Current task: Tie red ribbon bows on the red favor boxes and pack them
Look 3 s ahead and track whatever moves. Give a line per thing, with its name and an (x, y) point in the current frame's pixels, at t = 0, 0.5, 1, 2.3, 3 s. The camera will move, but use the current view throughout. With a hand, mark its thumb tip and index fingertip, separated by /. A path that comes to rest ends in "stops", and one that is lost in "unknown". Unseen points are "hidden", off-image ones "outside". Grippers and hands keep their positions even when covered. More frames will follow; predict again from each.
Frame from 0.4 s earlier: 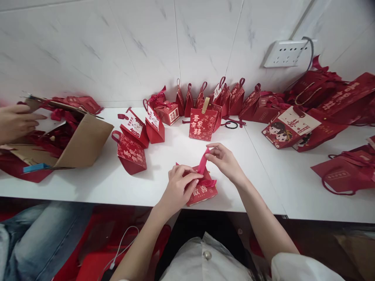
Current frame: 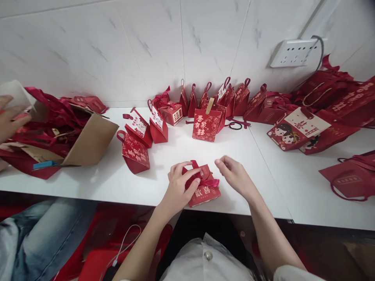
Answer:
red favor box with ribbon bow: (202, 186) (202, 185) (202, 184) (190, 168) (204, 175)
left hand: (196, 179)/(201, 170) (188, 182)/(182, 194) (185, 183)/(182, 193) (177, 169)/(177, 163) (177, 187)/(176, 194)
right hand: (213, 160)/(219, 170) (213, 175)/(221, 187) (216, 173)/(221, 183) (208, 183)/(211, 160) (212, 192)/(218, 157)

